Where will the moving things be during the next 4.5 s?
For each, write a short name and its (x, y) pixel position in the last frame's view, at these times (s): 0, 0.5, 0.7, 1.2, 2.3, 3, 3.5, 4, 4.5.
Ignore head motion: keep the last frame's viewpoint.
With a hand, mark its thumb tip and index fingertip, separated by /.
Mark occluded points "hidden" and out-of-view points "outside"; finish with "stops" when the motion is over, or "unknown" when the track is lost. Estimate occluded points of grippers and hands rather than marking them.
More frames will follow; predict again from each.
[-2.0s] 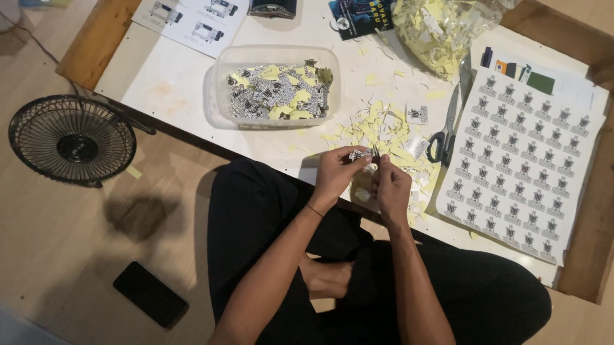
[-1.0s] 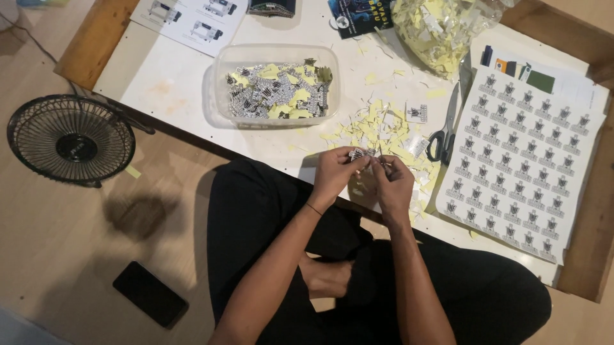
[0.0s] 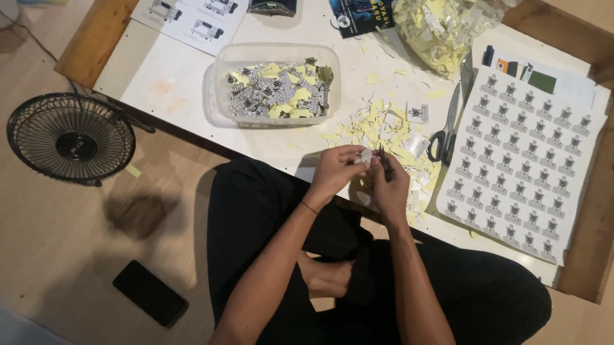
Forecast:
small black-and-white printed sticker: (365, 156) (357, 150) stops
small black thread snips: (383, 158) (371, 162) stops
left hand: (372, 166)/(364, 151) (358, 157)/(360, 144) (360, 153)/(358, 139) (359, 156)/(354, 140) (360, 156)/(355, 141) (360, 155)/(354, 142) (360, 156)/(355, 143) (360, 155)/(354, 142) (365, 153)/(356, 140)
right hand: (373, 159)/(370, 155) (377, 163)/(363, 163) (376, 162)/(365, 155) (374, 159)/(358, 160) (373, 160)/(362, 155) (372, 160)/(361, 155) (372, 159)/(358, 175) (371, 157)/(358, 173) (370, 160)/(358, 159)

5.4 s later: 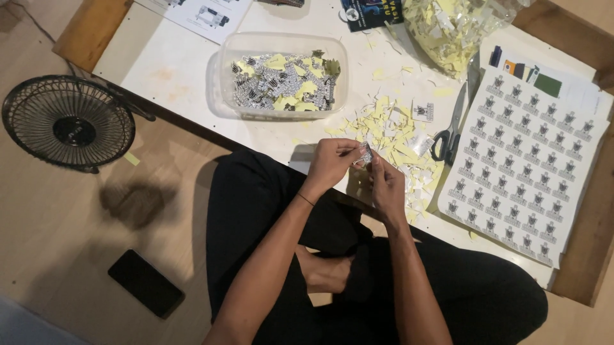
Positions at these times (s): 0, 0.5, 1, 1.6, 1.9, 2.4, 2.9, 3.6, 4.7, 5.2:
small black-and-white printed sticker: (363, 156) (364, 156) (364, 157) (366, 159) (371, 154) (365, 141) (369, 143) stops
small black thread snips: (372, 157) (372, 157) (372, 157) (387, 159) (397, 156) (373, 158) (371, 161) stops
left hand: (361, 152)/(363, 149) (361, 154)/(363, 150) (362, 155)/(364, 151) (368, 159)/(367, 150) (368, 159)/(364, 146) (358, 142)/(355, 138) (364, 145)/(360, 140) stops
right hand: (375, 157)/(364, 177) (376, 157)/(361, 162) (375, 156)/(364, 176) (375, 159)/(372, 160) (389, 154)/(383, 157) (378, 156)/(366, 158) (374, 155)/(366, 181) (375, 155)/(368, 184) (375, 157)/(372, 186) (371, 157)/(373, 187)

